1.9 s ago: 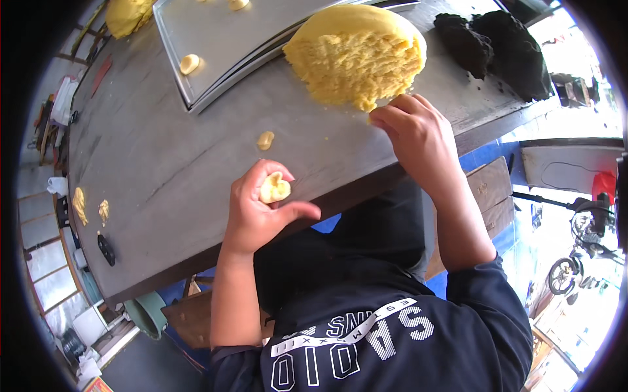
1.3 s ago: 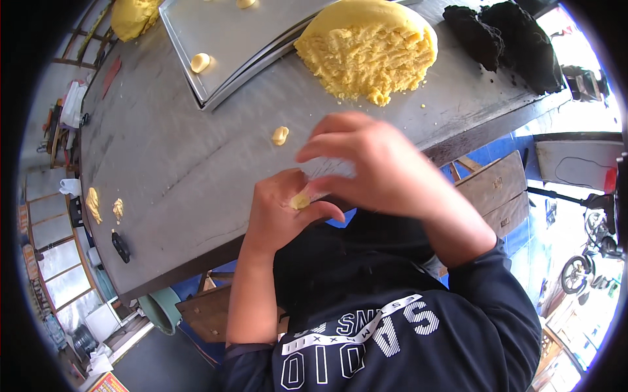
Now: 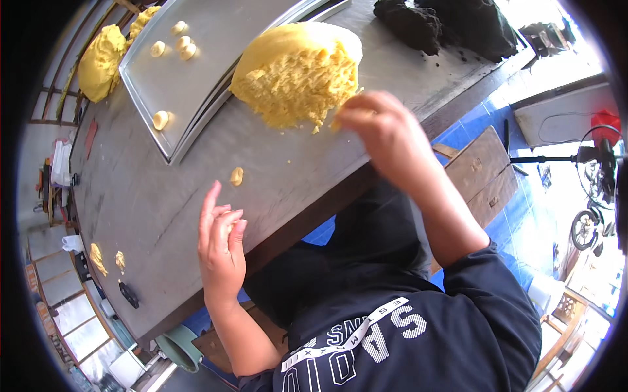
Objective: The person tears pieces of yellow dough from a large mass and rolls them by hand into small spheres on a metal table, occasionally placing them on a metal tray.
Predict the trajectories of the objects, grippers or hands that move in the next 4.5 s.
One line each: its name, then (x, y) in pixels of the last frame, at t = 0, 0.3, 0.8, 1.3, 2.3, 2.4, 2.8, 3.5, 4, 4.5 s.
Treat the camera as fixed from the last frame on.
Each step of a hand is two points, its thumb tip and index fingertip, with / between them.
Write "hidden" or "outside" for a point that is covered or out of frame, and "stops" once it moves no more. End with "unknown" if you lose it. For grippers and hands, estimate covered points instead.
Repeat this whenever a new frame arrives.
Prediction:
small yellow dough ball: hidden (235, 219) (235, 233) (229, 236) (159, 153) (162, 113) stops
small yellow dough piece: (237, 176) (237, 176) (237, 176) (237, 176) (237, 176) (237, 176) (220, 208) (236, 220) (236, 223) (237, 227)
crumbly yellow dough lump: (337, 123) (313, 140) (297, 159) (331, 132) (302, 152) (301, 150) (347, 121) hidden hidden hidden
left hand: (237, 221)/(239, 212) (237, 210)/(219, 184) (244, 230)/(228, 206) (245, 239)/(233, 225) (190, 193)/(179, 177) (217, 176)/(204, 161) (233, 206)/(230, 198) (243, 222)/(235, 209) (250, 151)/(238, 170) (202, 165)/(221, 174)
right hand: (359, 125)/(342, 119) (339, 133)/(328, 135) (310, 163)/(303, 164) (344, 152)/(327, 143) (318, 162)/(303, 154) (316, 164)/(302, 156) (356, 131)/(348, 123) (312, 151)/(312, 141) (321, 153)/(318, 149) (306, 152)/(314, 145)

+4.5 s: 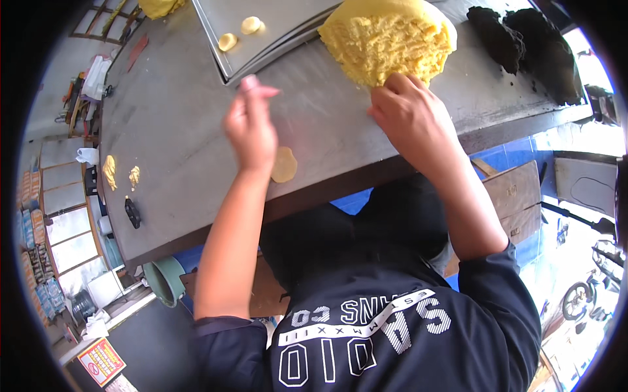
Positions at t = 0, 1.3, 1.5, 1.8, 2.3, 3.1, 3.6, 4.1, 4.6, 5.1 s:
small yellow dough piece: (284, 165) (303, 153) (309, 176) (304, 178) (294, 159) (309, 171) (296, 172) (298, 150) (301, 165) (298, 162)
left hand: (270, 92)/(283, 108) (332, 158)/(308, 147) (347, 204)/(316, 167) (346, 213)/(323, 164) (304, 151)/(313, 155) (349, 192)/(320, 164) (337, 171)/(313, 172) (309, 161)/(311, 140) (305, 167)/(303, 132) (300, 165)/(291, 138)
right hand: (376, 115)/(386, 111) (324, 182)/(313, 168) (324, 182)/(310, 161) (319, 166)/(305, 140) (389, 121)/(374, 110) (333, 167)/(331, 157) (360, 140)/(338, 104) (422, 103)/(418, 96) (398, 105)/(397, 96) (397, 106)/(392, 88)

